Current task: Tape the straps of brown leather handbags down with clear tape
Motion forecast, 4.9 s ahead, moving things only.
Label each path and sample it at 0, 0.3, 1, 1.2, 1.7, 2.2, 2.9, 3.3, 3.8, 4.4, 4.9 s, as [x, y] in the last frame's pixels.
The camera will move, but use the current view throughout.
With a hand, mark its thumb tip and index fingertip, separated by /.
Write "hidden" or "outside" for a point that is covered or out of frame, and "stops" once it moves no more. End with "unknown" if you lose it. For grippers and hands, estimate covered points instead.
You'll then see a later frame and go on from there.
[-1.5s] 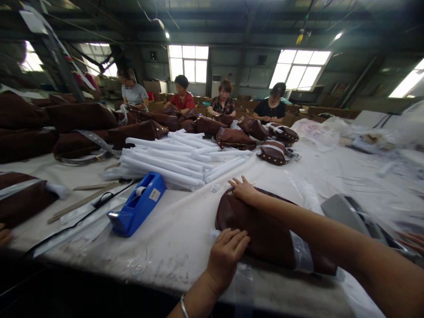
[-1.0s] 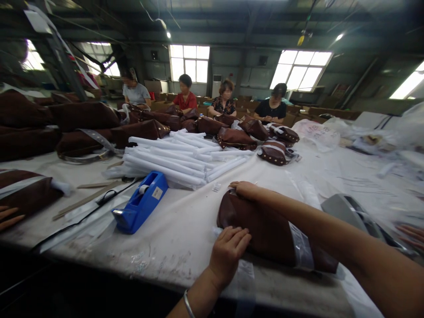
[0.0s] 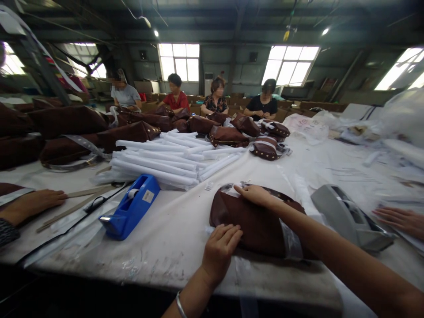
brown leather handbag: [258, 223] [259, 222] [266, 222] [268, 219] [268, 222] [268, 220] [269, 221] [269, 222] [268, 223] [269, 221] [266, 219]
clear plastic strip: [229, 189] [238, 187] [255, 195] [245, 213] [243, 221] [241, 218] [243, 219] [242, 219] [241, 221] [241, 220] [239, 217]
left hand: [234, 238]/[243, 232] [234, 238]/[243, 232] [239, 245]/[249, 236] [238, 246]/[244, 237] [232, 244]/[245, 235] [235, 252]/[246, 234] [233, 247]/[248, 235] [234, 247]/[247, 235] [236, 249]/[246, 240] [233, 250]/[240, 242] [234, 252]/[245, 239]
right hand: [234, 189]/[243, 200] [238, 177]/[236, 179] [259, 205]/[257, 202] [258, 238]/[252, 232] [261, 276]/[252, 264] [250, 247]/[244, 240] [254, 293]/[244, 280] [255, 288]/[244, 282] [261, 293]/[248, 289] [249, 233]/[246, 236] [242, 229]/[245, 229]

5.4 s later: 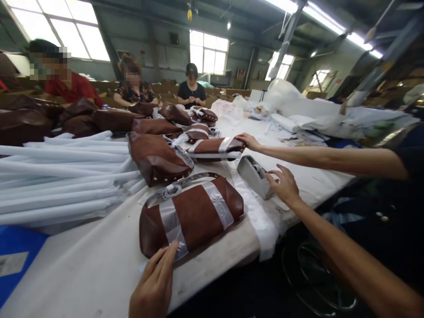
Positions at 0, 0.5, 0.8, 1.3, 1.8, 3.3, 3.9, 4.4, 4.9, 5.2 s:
brown leather handbag: [192, 216] [191, 214] [190, 215] [188, 217] [176, 224] [184, 221] [195, 214] [196, 216] [200, 172] [211, 109]
clear plastic strip: [172, 226] [171, 225] [172, 227] [170, 228] [167, 226] [170, 230] [175, 250] [155, 228] [162, 169] hidden
piece of clear tape: hidden hidden [274, 193] [257, 218] [173, 242] hidden hidden hidden hidden hidden
left hand: [167, 263]/[176, 246] [167, 263]/[176, 246] [167, 264]/[175, 247] [166, 262]/[172, 240] [164, 264]/[164, 238] [164, 275]/[178, 256] [180, 222]/[183, 205] unknown
right hand: [266, 175]/[266, 174] [278, 172]/[276, 174] [276, 191]/[274, 192] [269, 219]/[259, 219] [175, 245]/[180, 243] [185, 217]/[179, 196] [199, 211]/[192, 196] [233, 189]/[221, 194] [238, 163]/[227, 168] [199, 137]/[196, 136]

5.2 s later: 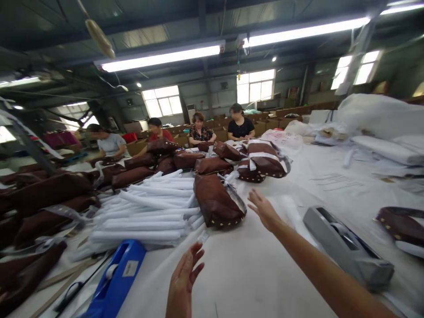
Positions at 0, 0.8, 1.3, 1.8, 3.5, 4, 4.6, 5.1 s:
brown leather handbag: [219, 201] [220, 206] [230, 297] [236, 285] hidden [229, 261] [227, 265] [229, 265]
left hand: [187, 251]/[194, 243] [226, 231]/[216, 217] outside outside/[224, 299] unknown

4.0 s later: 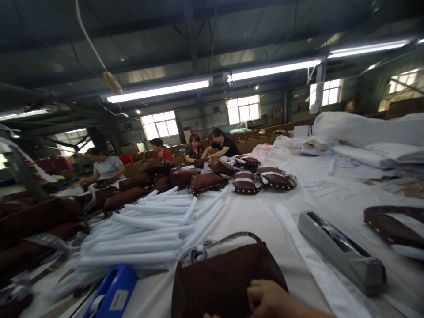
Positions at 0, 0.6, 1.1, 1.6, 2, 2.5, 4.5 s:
brown leather handbag: [227, 278] [224, 283] [226, 281] [227, 280] [219, 279] [225, 276] [197, 275]
right hand: outside [253, 313]/outside [251, 313]/outside outside [241, 281]/[232, 253] [230, 292]/[222, 261] [215, 271]/[214, 238]

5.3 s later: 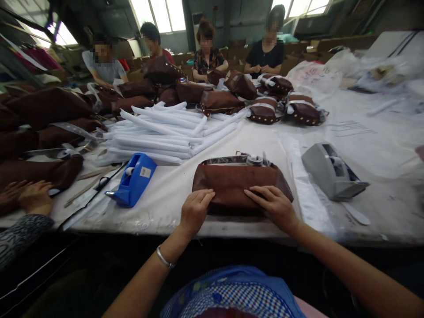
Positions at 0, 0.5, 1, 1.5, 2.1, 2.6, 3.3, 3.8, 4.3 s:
brown leather handbag: [241, 187] [239, 189] [238, 189] [240, 186] [238, 186] [240, 186] [242, 187] [243, 178] [229, 149]
left hand: [210, 202]/[216, 195] [210, 204]/[216, 203] [213, 211]/[219, 201] [230, 194]/[228, 176] [229, 191]/[227, 173] [231, 194]/[228, 175] [227, 193]/[228, 175] [220, 186]/[219, 169] [232, 181]/[235, 170]
right hand: [261, 201]/[246, 192] [256, 212]/[245, 203] [239, 199]/[237, 179] [241, 198]/[241, 177] [256, 189]/[265, 166] [244, 191]/[248, 168] [273, 196]/[280, 180] [286, 191]/[274, 178] [244, 164]/[254, 140]

